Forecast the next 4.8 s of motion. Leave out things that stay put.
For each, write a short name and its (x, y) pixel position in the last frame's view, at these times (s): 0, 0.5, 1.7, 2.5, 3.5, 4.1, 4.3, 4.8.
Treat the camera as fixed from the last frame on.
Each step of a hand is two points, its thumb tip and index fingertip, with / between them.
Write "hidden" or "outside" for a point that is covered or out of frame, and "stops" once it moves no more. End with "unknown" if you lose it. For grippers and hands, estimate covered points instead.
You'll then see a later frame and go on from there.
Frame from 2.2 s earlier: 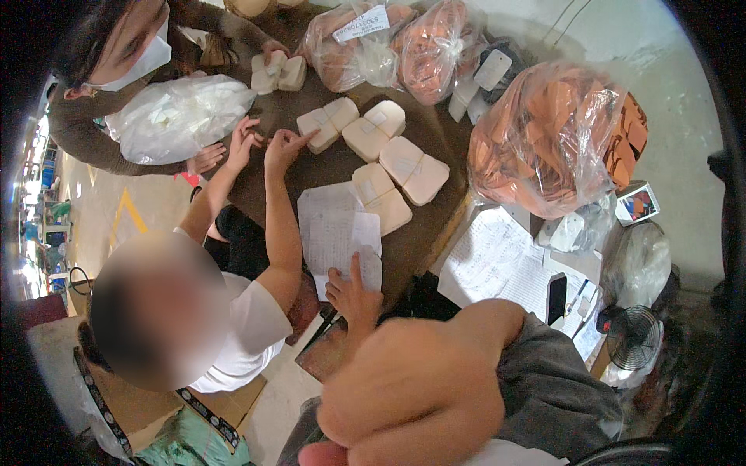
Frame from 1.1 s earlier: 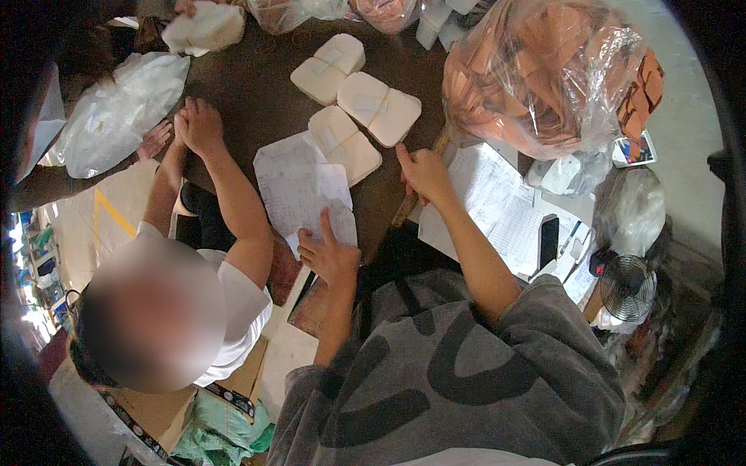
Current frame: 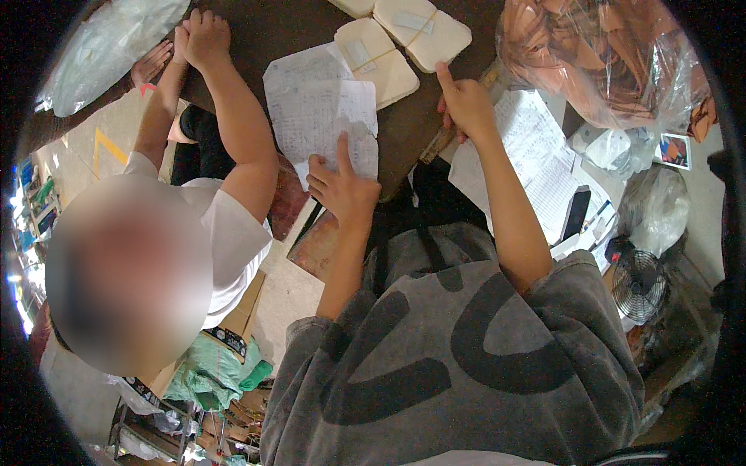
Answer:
left hand: (358, 176)/(343, 135) (359, 176)/(342, 135) (359, 175)/(342, 134) (362, 176)/(343, 133) (354, 168)/(340, 129) (353, 196)/(345, 156) (373, 193)/(359, 156) (373, 201)/(355, 156)
right hand: (437, 65)/(447, 112) (436, 66)/(446, 112) (435, 69)/(444, 114) (434, 72)/(443, 112) (406, 141)/(402, 126) (419, 173)/(412, 133) (419, 164)/(407, 130) (417, 166)/(409, 128)

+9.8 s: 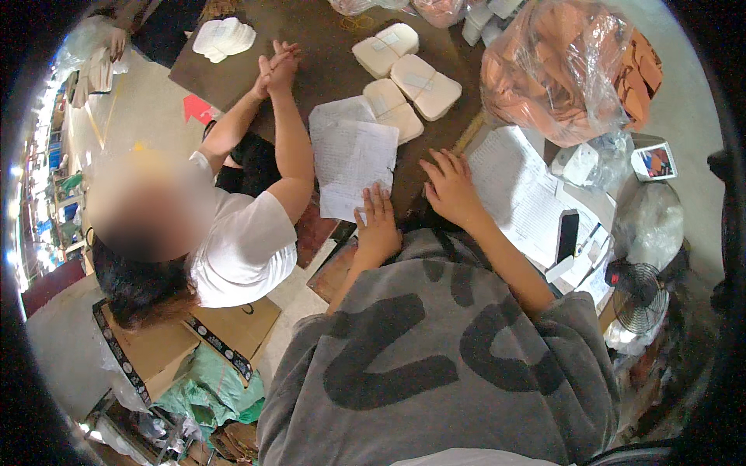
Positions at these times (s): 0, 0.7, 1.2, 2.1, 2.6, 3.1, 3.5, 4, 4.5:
white handwritten paper sheet: (357, 168) (357, 169) (383, 182) (427, 183) stops
left hand: (393, 227)/(382, 190) (393, 230)/(383, 191) (404, 238)/(407, 205) (365, 196)/(352, 169) (368, 193)/(363, 155) (367, 187)/(364, 148) (367, 188)/(370, 148) stops
right hand: (428, 185)/(424, 162) (408, 197)/(389, 174) (407, 159)/(420, 144) (461, 153)/(465, 145) stops

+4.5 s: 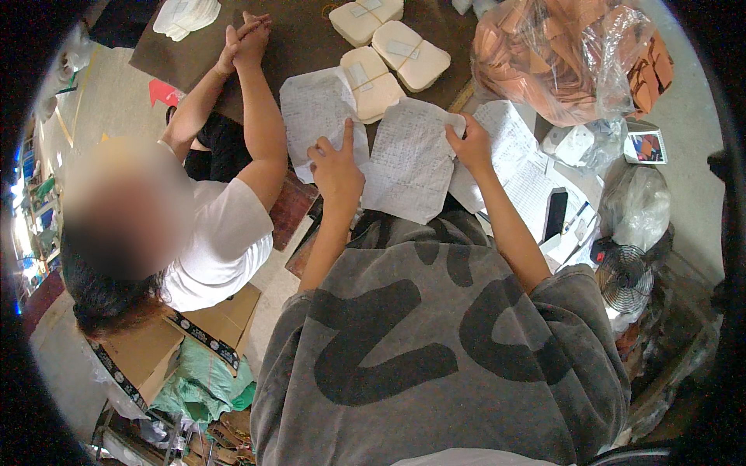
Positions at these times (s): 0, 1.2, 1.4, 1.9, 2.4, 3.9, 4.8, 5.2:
left hand: (346, 168)/(349, 122) (365, 173)/(334, 141) (364, 172)/(332, 141) (360, 170)/(327, 138) stops
right hand: (446, 127)/(451, 119) (459, 143)/(462, 131) (491, 179)/(497, 166) (487, 189)/(501, 168) stops

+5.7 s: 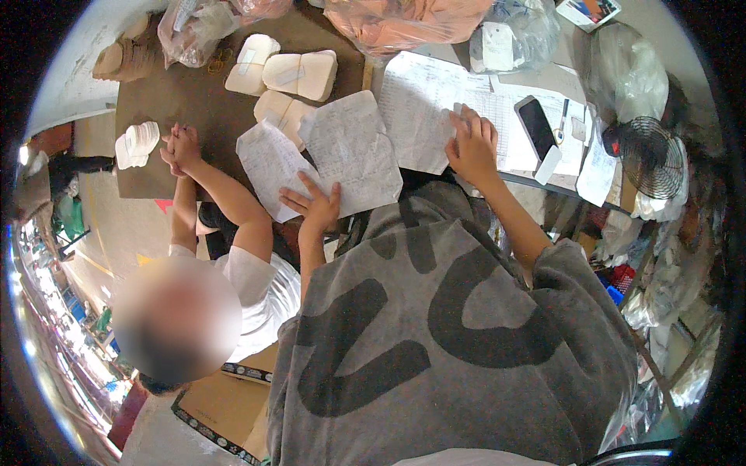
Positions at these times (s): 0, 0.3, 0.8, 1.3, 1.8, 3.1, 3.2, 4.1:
right hand: (454, 140)/(453, 113) (429, 114)/(426, 96) (345, 88)/(325, 82) (347, 86)/(316, 66) (341, 89)/(314, 69) (384, 150)/(375, 118) (384, 149)/(375, 119) (388, 146)/(382, 120)

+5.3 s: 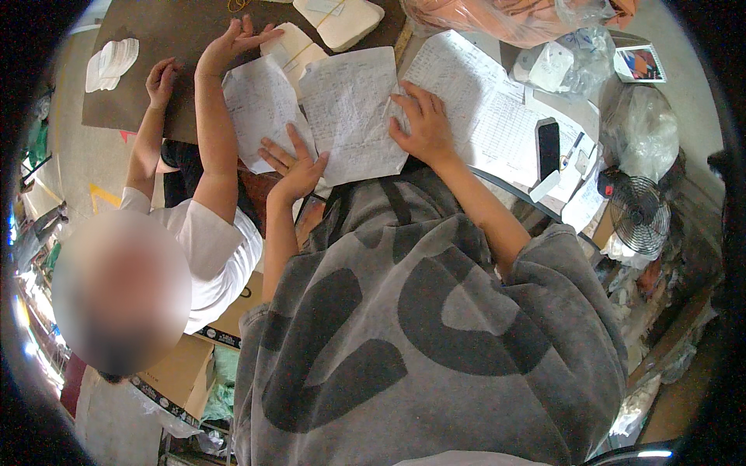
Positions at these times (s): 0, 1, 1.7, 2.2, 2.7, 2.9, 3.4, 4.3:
left hand: (328, 155)/(285, 129) (327, 155)/(284, 131) (327, 154)/(284, 129) (326, 156)/(284, 129) (328, 156)/(285, 130) (329, 155)/(285, 129) (334, 157)/(292, 128) (347, 144)/(307, 114)
right hand: (395, 120)/(396, 98) (395, 119)/(395, 97) (393, 120)/(395, 96) (395, 119)/(400, 88) (394, 120)/(401, 86) (394, 120)/(401, 86) (397, 119)/(403, 87) (410, 110)/(408, 77)

